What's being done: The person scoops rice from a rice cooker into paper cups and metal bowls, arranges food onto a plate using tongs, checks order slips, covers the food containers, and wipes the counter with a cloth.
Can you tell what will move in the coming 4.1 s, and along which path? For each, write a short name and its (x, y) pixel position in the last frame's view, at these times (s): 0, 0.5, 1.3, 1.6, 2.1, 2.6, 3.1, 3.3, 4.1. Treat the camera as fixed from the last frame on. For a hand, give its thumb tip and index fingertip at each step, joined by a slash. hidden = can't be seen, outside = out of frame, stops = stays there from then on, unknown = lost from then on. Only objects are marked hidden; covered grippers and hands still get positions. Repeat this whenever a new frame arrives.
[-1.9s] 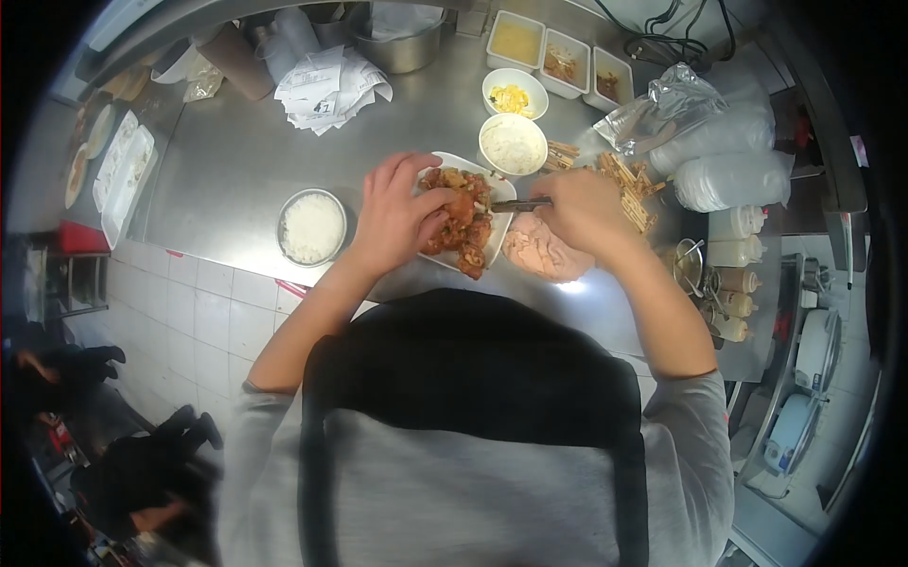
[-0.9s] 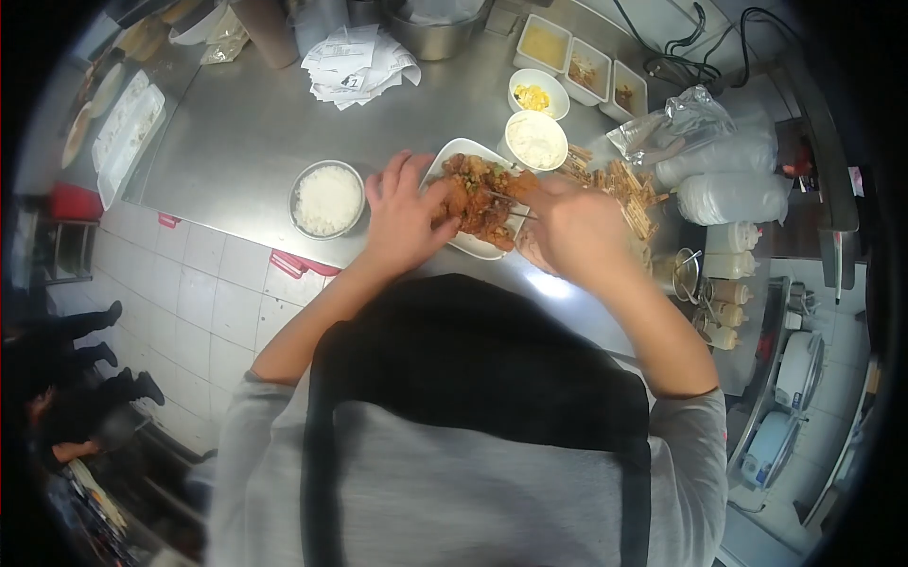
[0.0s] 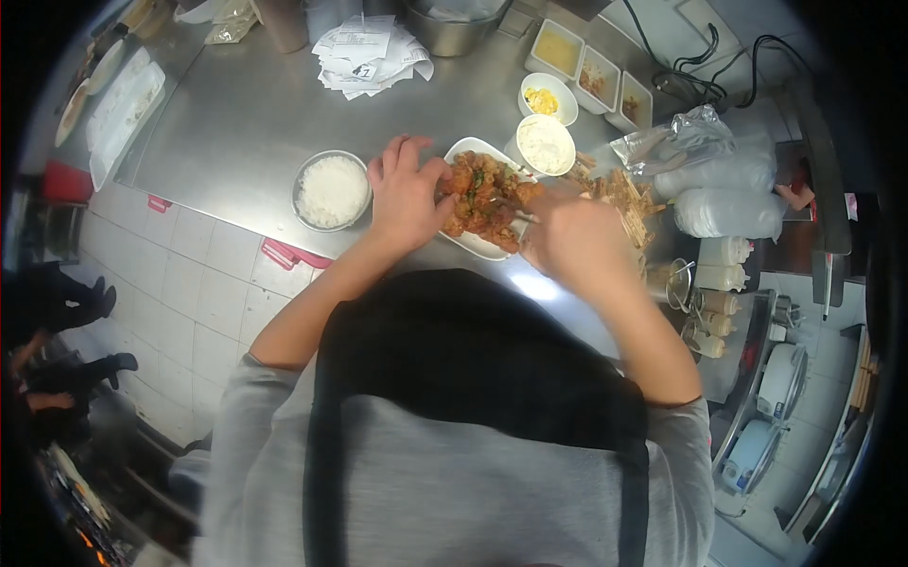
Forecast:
metal tongs: (522, 213) (544, 206) (587, 194) (557, 178) (582, 199) (580, 221) (591, 240) (570, 227) (544, 201)
piece of fried chicken: (528, 193) (528, 193) (528, 193) (528, 193) (528, 199) (524, 213) (541, 227) (519, 215) (467, 227)
left hand: (446, 197)/(445, 177) (445, 195)/(440, 177) (446, 211)/(458, 197) (438, 209)/(438, 196) (460, 216)/(469, 187) (474, 192)/(481, 183) (489, 205)/(502, 197) (485, 188)/(496, 175) (441, 179)/(444, 161)
right hand: (538, 226)/(538, 216) (499, 209)/(511, 203) (610, 208)/(603, 185) (583, 194)/(584, 176) (607, 217)/(608, 197) (602, 237)/(596, 215) (619, 256)/(617, 238) (597, 247)/(595, 229) (564, 212)/(565, 202)

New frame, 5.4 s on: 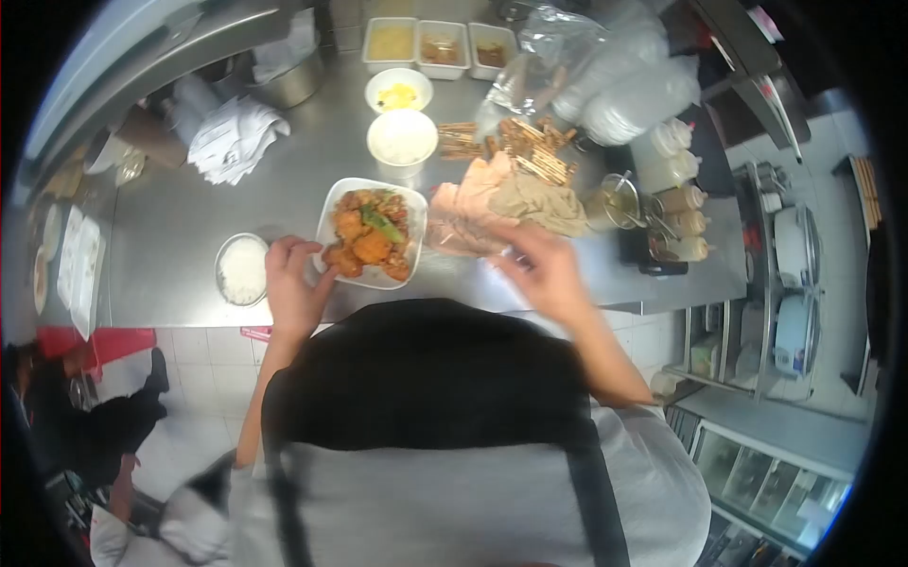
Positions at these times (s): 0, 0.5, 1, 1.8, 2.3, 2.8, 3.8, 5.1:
white square plate of fried chicken: (372, 232) (372, 232) (372, 232) (365, 254) (365, 256) (362, 257) (339, 247) (347, 250)
metal tongs: (490, 247) (617, 193) (630, 220) stops
pink cloth: (468, 210) (468, 210) (522, 248) (457, 217) (475, 225) (476, 238) (503, 293) (432, 266)
left hand: (328, 268)/(318, 250) (412, 275)/(421, 246) (518, 244)/(518, 233) (354, 197)/(363, 184) (355, 197)/(364, 184) (348, 203)/(356, 189) (308, 203)/(317, 190) (311, 214)/(316, 201)
right hand: (506, 259)/(507, 230) (609, 205)/(614, 183) (542, 246)/(541, 225) (430, 210)/(418, 200) (427, 229)/(405, 224) (444, 220)/(430, 220) (504, 262)/(485, 247) (426, 268)/(409, 258)

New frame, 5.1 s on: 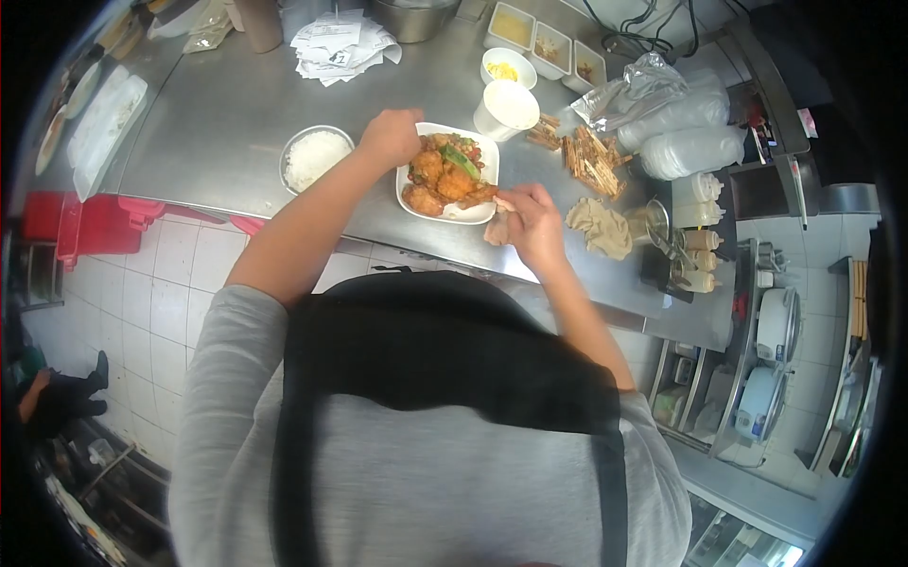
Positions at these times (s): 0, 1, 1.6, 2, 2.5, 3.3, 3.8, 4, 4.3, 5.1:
white square plate of fried chicken: (448, 173) (473, 181) (468, 166) (457, 144) (446, 162) (665, 280) (741, 313) (748, 299) (747, 243) (736, 214)
pink cloth: (501, 223) (525, 212) (552, 252) (519, 236) (590, 247) (559, 202) stops
left hand: (411, 134)/(417, 125) (427, 164)/(427, 153) (421, 158)/(419, 143) (416, 144)/(413, 139) (402, 172)/(406, 164) (635, 283)/(626, 256) (645, 278)/(635, 269) (617, 281)/(609, 280) (602, 265)/(600, 239) (604, 263)/(602, 236)
right hand: (515, 214)/(504, 200) (513, 223)/(509, 211) (550, 259)/(544, 255) (503, 235)/(495, 224) (629, 230)/(630, 225) (682, 287)/(679, 255) (745, 339)/(743, 321) (750, 322)/(748, 310) (744, 260)/(745, 254) (719, 195)/(719, 191)

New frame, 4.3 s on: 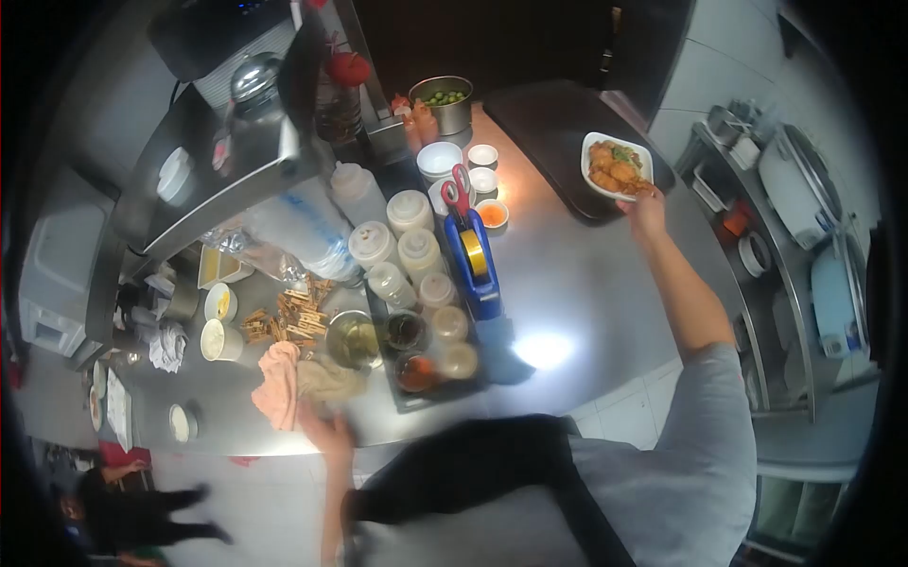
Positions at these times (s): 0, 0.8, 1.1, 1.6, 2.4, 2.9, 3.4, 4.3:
white square plate of fried chicken: (617, 166) (587, 146) stops
left hand: (333, 414)/(306, 398) (344, 407)/(316, 389) (344, 408)/(316, 390) (344, 403)/(316, 390) (345, 403)/(316, 388) (344, 405)/(314, 392) (347, 406)/(316, 398) (241, 437)/(213, 404)
right hand: (637, 192)/(637, 181) (506, 164)/(502, 159) (455, 204)/(441, 191) (585, 146)/(584, 140) (571, 180)/(566, 176) (572, 172)/(572, 172) (450, 35)/(449, 29) (64, 299)/(41, 272)

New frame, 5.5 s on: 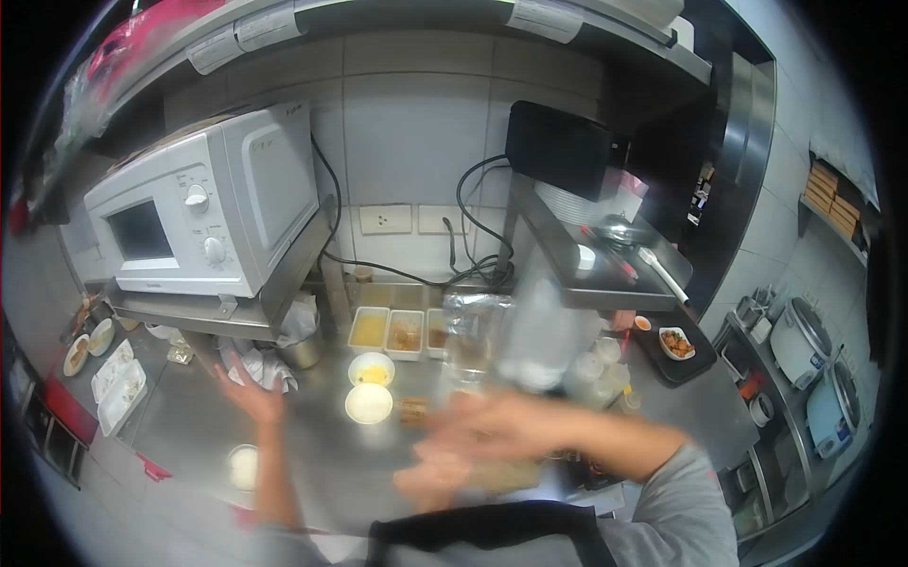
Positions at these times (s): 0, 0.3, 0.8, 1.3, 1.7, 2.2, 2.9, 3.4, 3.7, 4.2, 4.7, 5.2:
paper order slip: (546, 18) (549, 19) (614, 65) (623, 58) (624, 56) (624, 43) stops
left hand: (273, 376)/(231, 353) (392, 487)/(356, 462) (417, 498)/(383, 473) (414, 499)/(385, 472) (412, 498)/(383, 472) (408, 498)/(379, 472) (406, 492)/(374, 475) (267, 490)/(235, 436) (274, 512)/(231, 485) outside unknown
right hand: (469, 461)/(439, 442) (556, 47)/(556, 25) (627, 70)/(629, 45) (637, 64)/(641, 41) (637, 62)/(641, 38) (658, 95)/(665, 82) (352, 564)/(339, 561) (377, 525)/(380, 519) (342, 554)/(343, 548) outside outside (118, 549)/(116, 547)

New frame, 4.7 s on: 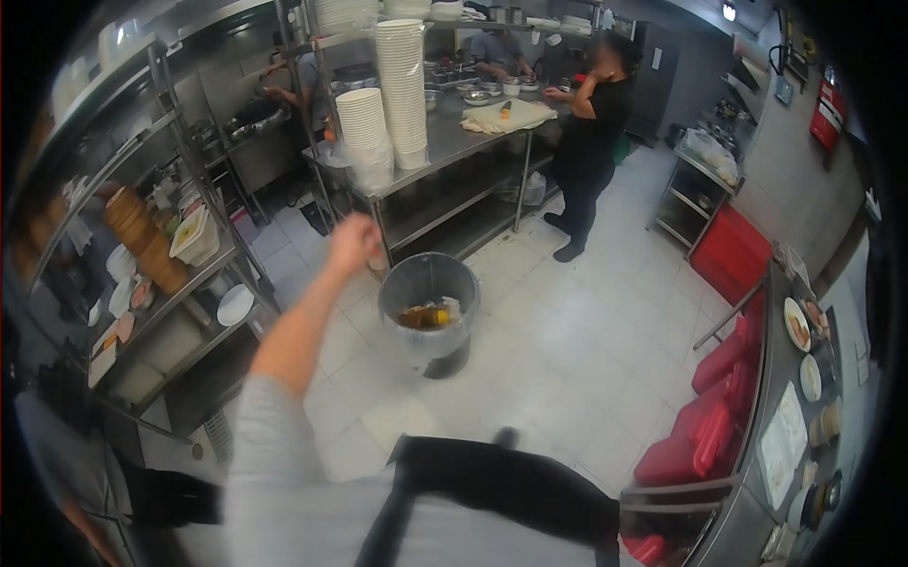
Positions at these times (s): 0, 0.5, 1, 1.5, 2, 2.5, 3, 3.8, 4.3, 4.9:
white paper bowl: (399, 27) (429, 21) hidden hidden hidden (573, 449) outside outside stops
left hand: (373, 236)/(374, 233) (406, 27)/(398, 26) (401, 33)/(400, 30) (469, 50)/(466, 48) (518, 56)/(518, 53) (544, 429)/(550, 434) (712, 560)/(718, 564) unknown
right hand: (592, 519)/(594, 512) (653, 376)/(653, 369) (601, 417)/(603, 430) (593, 389)/(594, 400) (577, 384)/(587, 383) (461, 546)/(463, 547) outside outside unknown

